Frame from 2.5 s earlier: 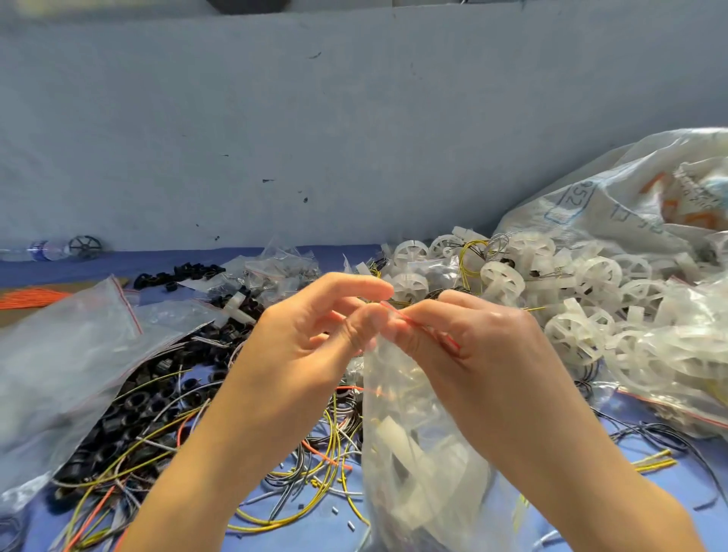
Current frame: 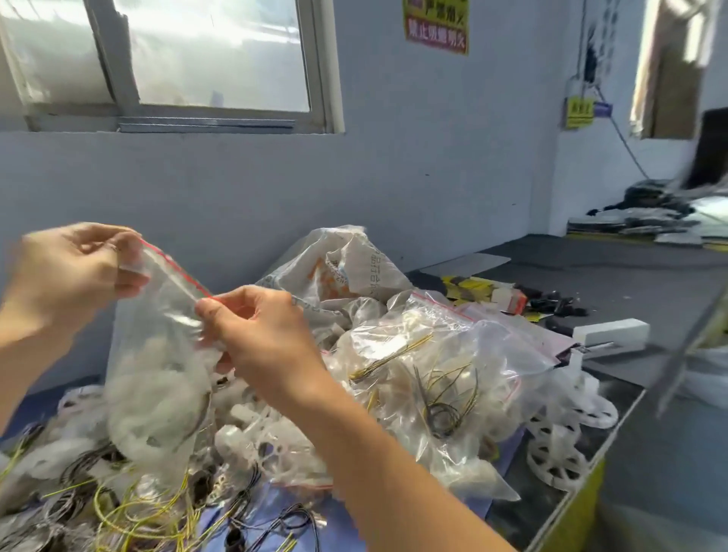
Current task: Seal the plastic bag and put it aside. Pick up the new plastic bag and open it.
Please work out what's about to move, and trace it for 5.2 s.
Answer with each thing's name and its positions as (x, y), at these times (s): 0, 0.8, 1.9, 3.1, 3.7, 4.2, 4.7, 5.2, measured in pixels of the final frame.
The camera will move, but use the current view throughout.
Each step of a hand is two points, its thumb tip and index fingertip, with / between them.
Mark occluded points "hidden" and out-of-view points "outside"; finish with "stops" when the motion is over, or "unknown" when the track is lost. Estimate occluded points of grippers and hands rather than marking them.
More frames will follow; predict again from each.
zip bag filled with white wheels and cables: (159, 366) (413, 440) hidden hidden (342, 527) stops
left hand: (129, 240)/(140, 243) (364, 324)/(374, 320) unknown
right hand: (199, 302)/(201, 318) (369, 313)/(372, 305) outside outside outside outside outside/(173, 521) outside

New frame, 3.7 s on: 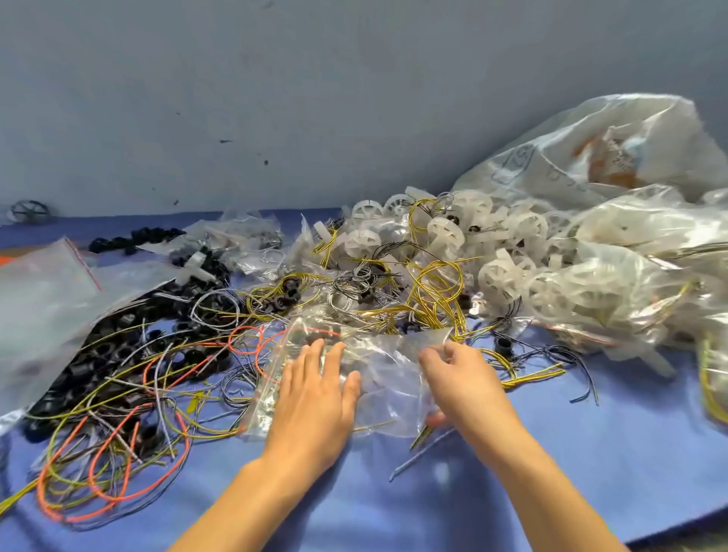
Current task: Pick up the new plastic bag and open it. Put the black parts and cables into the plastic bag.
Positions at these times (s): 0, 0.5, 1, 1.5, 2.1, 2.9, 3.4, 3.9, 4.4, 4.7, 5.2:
clear zip bag with red strip: (370, 385) (392, 384) (432, 409) (413, 415) (445, 410) (440, 406) (444, 408) (421, 406) (418, 367) (421, 415) (391, 432)
black plastic ring part: hidden hidden hidden hidden hidden hidden (306, 323) (345, 403) (343, 439) (341, 463) (341, 463)
left hand: (354, 371)/(339, 339) (371, 411)/(364, 401) (402, 385)/(399, 356) (374, 404)/(363, 358) (319, 331)/(319, 322) (311, 336)/(306, 337) (299, 323)/(298, 326) (336, 404)/(335, 404) (344, 391)/(363, 393) (291, 326)/(306, 326) (314, 297)/(320, 289)
right hand: (425, 353)/(415, 360) (482, 338)/(471, 340) (483, 335)/(494, 300) (454, 374)/(457, 340) (329, 371)/(336, 352) (346, 377)/(352, 379) (351, 374)/(351, 388) (357, 356)/(350, 368) (351, 352)/(345, 350) (328, 361)/(324, 339) (297, 390)/(284, 380)

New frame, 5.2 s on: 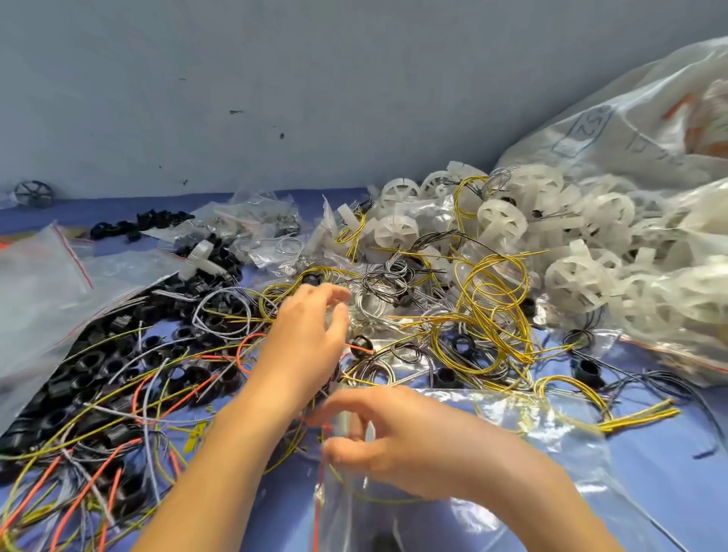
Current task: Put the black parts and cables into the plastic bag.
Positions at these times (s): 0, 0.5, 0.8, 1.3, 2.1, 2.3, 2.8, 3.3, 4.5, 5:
clear zip bag with red strip: (466, 506) (466, 506) (466, 506) (466, 506) (466, 506) (466, 506) (466, 506) (492, 530) (518, 510) (506, 535)
coiled white cable: hidden hidden (324, 271) (371, 342) (404, 344) (387, 364) (272, 435) (298, 481) hidden (448, 545)
left hand: (341, 303)/(349, 292) (357, 303)/(354, 323) (321, 255)/(328, 253) (345, 329)/(358, 322) (381, 343)/(413, 347) (366, 359)/(400, 364) (228, 448)/(265, 451) (263, 485)/(290, 484) (362, 515)/(376, 534) (356, 453)/(368, 488)
right hand: (322, 437)/(305, 419) (413, 344)/(396, 345) (430, 302)/(418, 273) (406, 348)/(392, 381) (366, 367)/(367, 365) (341, 395)/(356, 386) (361, 433)/(299, 448) (337, 453)/(322, 470) (359, 424)/(337, 441) (390, 390)/(358, 387)

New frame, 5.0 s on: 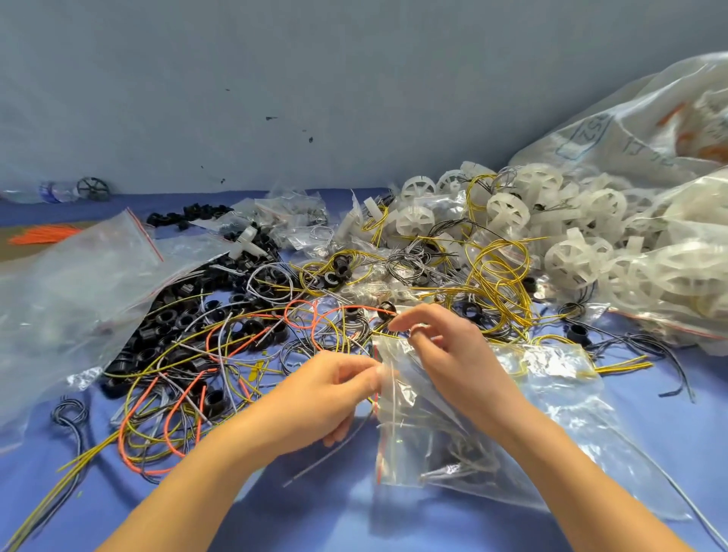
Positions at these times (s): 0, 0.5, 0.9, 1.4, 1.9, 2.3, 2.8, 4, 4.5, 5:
clear zip bag with red strip: (500, 427) (487, 420) (487, 420) (487, 420) (487, 420) (487, 420) (487, 420) (487, 420) (508, 427) (514, 413)
coiled dark gray cable: hidden hidden hidden hidden (447, 253) (408, 282) (388, 275) (434, 316) (342, 369) (423, 401)
left hand: (387, 371)/(396, 398) (305, 308)/(317, 304) (357, 289)/(363, 284) (408, 269)/(405, 267) (412, 256)/(424, 251) (372, 267)/(391, 251) (350, 250)/(370, 233) (403, 309)/(431, 301) (312, 363)/(327, 370) (380, 377)/(391, 388)
right hand: (413, 332)/(388, 327) (414, 322)/(390, 317) (447, 302)/(424, 294) (522, 281)/(499, 268) (517, 264)/(496, 245) (446, 300)/(437, 250) (427, 303)/(407, 313) (402, 311)/(407, 331) (396, 368)/(362, 374) (407, 338)/(395, 343)

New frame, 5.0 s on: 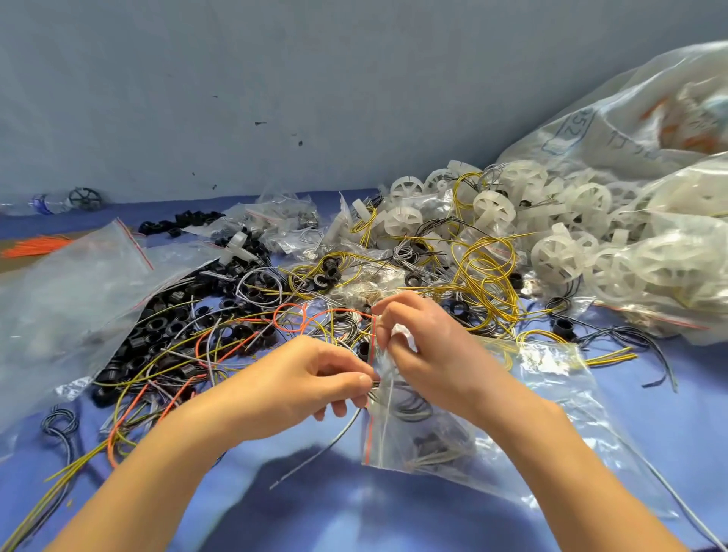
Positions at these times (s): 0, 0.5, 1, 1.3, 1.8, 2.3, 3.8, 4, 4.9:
clear zip bag with red strip: (495, 410) (509, 400) (483, 412) stops
coiled dark gray cable: (407, 401) (447, 420) (489, 440) stops
coiled yellow cable: hidden (481, 297) (481, 297) (481, 297) (481, 297) (494, 298) (430, 266) (400, 238) (449, 270)
left hand: (365, 379)/(375, 389) (439, 410)/(455, 410) (351, 323)/(370, 328) (354, 302)/(370, 300) (414, 293)/(423, 293) (448, 292)/(442, 281) (345, 240)/(367, 223) (293, 229)/(317, 222) (400, 279)/(411, 286)
right hand: (391, 338)/(377, 344) (389, 343)/(371, 353) (449, 302)/(420, 294) (460, 309)/(435, 306) (493, 294)/(481, 292) (498, 303)/(488, 292) (451, 305)/(431, 304) (464, 286)/(436, 294) (387, 299)/(394, 313)

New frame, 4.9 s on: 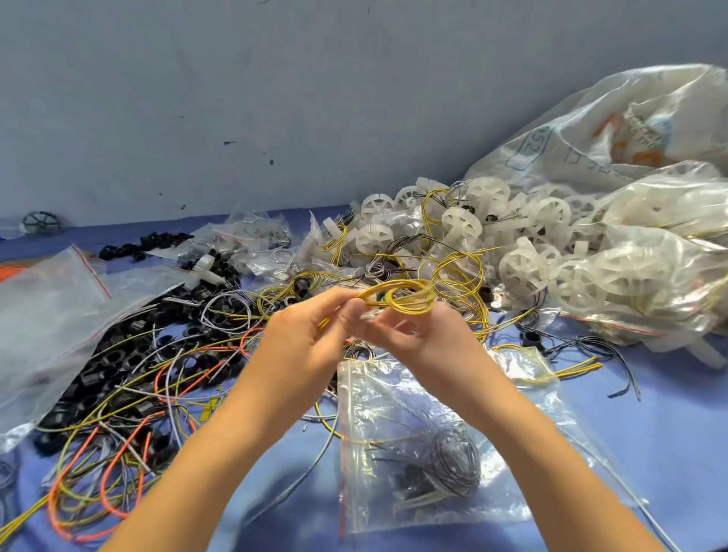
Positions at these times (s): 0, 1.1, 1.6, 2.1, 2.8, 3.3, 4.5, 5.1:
clear zip bag with red strip: (455, 442) (471, 445) (494, 429) (485, 442) (459, 450) stops
coiled yellow cable: (406, 296) (362, 428) (466, 461) (483, 478) stops
small clear packet of metal parts: (339, 290) (339, 290) (339, 290) (339, 290) (339, 290) (339, 290) (368, 306) (395, 276)
left hand: (363, 303)/(376, 309) (326, 430)/(350, 433) (404, 449)/(414, 469) (386, 421)/(395, 435) (364, 343)/(357, 311) (302, 333)/(304, 318) (340, 299)/(353, 297) (355, 258)/(359, 241)
right hand: (351, 323)/(360, 337) (374, 382)/(360, 392) (369, 373)/(353, 388) (404, 341)/(376, 322) (468, 302)/(448, 286) (389, 331)/(365, 324) (467, 308)/(443, 301) (437, 271)/(420, 279)

